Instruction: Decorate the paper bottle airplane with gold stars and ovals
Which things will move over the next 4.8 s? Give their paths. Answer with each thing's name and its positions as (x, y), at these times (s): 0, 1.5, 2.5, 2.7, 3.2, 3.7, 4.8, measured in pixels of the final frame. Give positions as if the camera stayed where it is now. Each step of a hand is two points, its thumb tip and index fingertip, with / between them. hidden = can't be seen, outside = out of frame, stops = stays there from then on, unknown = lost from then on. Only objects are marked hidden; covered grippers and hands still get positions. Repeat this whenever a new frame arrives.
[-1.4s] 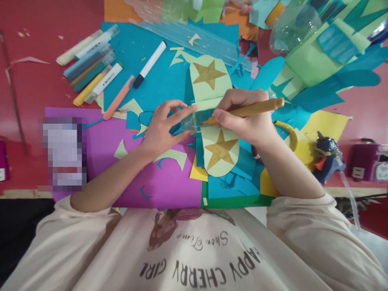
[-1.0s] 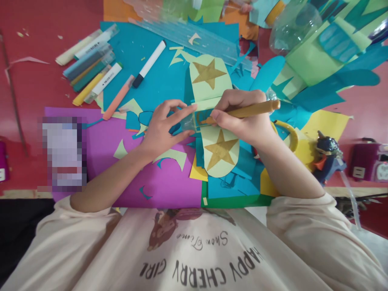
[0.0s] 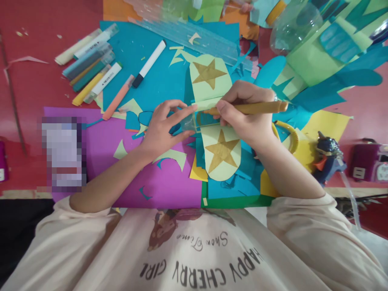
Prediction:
right hand: (211, 100)/(223, 115) (207, 109)/(223, 119) (209, 110)/(224, 121) (210, 106)/(224, 119) (209, 105)/(225, 118) (211, 115)/(225, 124) (212, 101)/(230, 116)

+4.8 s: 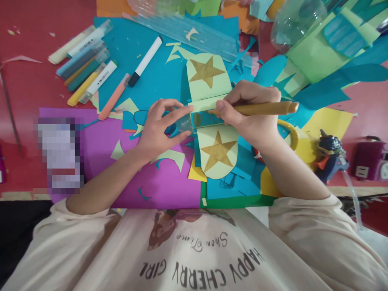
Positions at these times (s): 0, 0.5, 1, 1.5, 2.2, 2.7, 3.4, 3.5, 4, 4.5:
right hand: (209, 100)/(228, 116) (208, 106)/(227, 120) (207, 110)/(224, 121) (206, 113)/(228, 122) (217, 100)/(231, 118) (216, 103)/(232, 119) (210, 107)/(228, 119) (209, 110)/(226, 119) (215, 96)/(233, 116) (211, 102)/(229, 119)

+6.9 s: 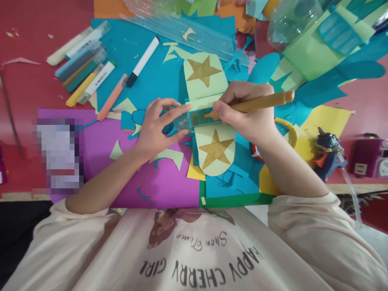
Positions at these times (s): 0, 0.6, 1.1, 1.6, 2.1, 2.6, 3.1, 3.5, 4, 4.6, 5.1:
gold marker pen: (249, 105) (252, 102) (250, 105) (248, 107) (252, 103) (251, 105) (263, 100) (255, 103) stops
right hand: (207, 101)/(224, 115) (212, 95)/(229, 114) (205, 103)/(226, 116) (205, 108)/(227, 118) (211, 97)/(227, 114) (205, 105)/(226, 117) (223, 91)/(236, 110) (215, 92)/(228, 110) (209, 99)/(225, 114) (210, 105)/(228, 116) (210, 98)/(228, 114)

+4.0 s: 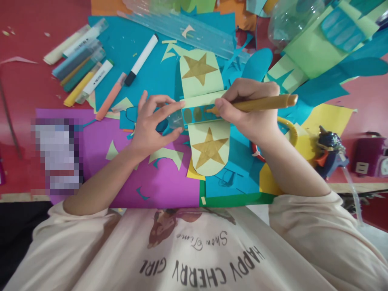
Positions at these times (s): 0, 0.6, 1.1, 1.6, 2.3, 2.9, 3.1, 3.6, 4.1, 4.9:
gold marker pen: (252, 105) (252, 104) (254, 103) (260, 100) (257, 102) (255, 103) (256, 102) (258, 100) stops
right hand: (209, 98)/(225, 113) (209, 104)/(228, 115) (209, 97)/(228, 113) (217, 88)/(233, 108) (211, 99)/(230, 112) (209, 101)/(231, 113) (212, 96)/(230, 111) (215, 90)/(232, 108) (212, 97)/(232, 114) (216, 94)/(230, 110)

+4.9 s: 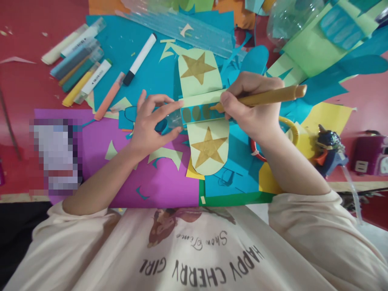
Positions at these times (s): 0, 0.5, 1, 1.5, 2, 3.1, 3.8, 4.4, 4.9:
paper bottle airplane with gold stars on its wings: (204, 111) (204, 111) (204, 111) (203, 111) (203, 111) (196, 109) stops
left hand: (181, 126)/(183, 104) (181, 125)/(183, 104) (181, 126)/(183, 104) (182, 126)/(181, 105) (181, 125)/(183, 104) (171, 124)/(177, 103) stops
right hand: (215, 93)/(229, 109) (218, 85)/(231, 105) (213, 97)/(230, 112) (211, 93)/(232, 109) (216, 86)/(232, 105) (222, 84)/(232, 102) (215, 86)/(232, 108) (213, 93)/(228, 111) (207, 97)/(227, 112)

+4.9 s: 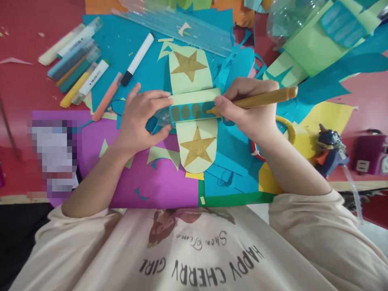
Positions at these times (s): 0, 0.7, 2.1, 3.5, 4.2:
gold marker pen: (251, 102) (252, 101) (255, 98) stops
right hand: (205, 98)/(226, 112) (206, 99)/(228, 112) (216, 89)/(231, 109) (216, 86)/(229, 105) (218, 97)/(233, 111)

